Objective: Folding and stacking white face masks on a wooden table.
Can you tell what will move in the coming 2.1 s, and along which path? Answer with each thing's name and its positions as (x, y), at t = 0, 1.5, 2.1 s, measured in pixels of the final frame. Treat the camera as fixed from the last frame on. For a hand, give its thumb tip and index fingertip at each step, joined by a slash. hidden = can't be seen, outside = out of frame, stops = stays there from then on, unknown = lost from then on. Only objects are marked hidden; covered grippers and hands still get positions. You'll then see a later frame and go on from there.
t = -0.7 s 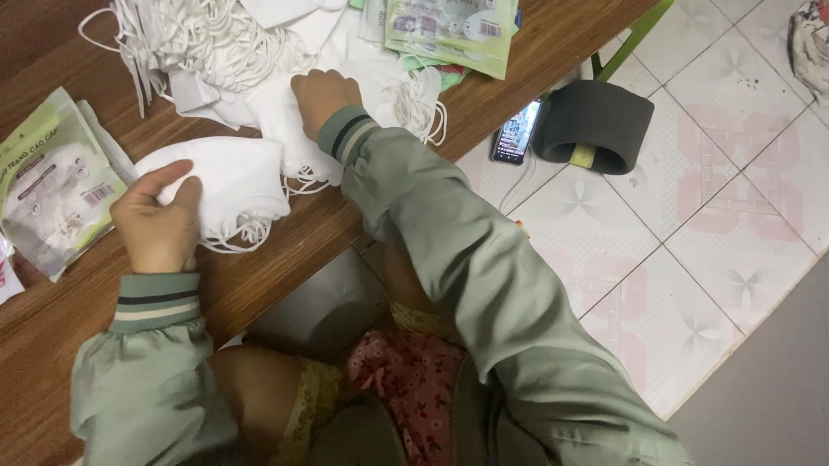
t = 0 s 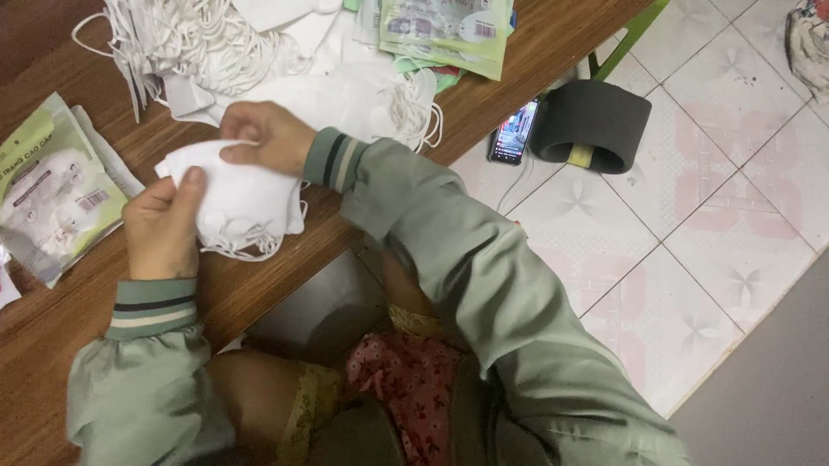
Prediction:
stack of white face masks: (236, 197) (193, 216) (209, 199)
left hand: (193, 177)/(201, 176) (112, 194)/(167, 201) (135, 185)/(195, 174)
right hand: (229, 155)/(227, 143) (233, 221)/(213, 196) (241, 210)/(226, 187)

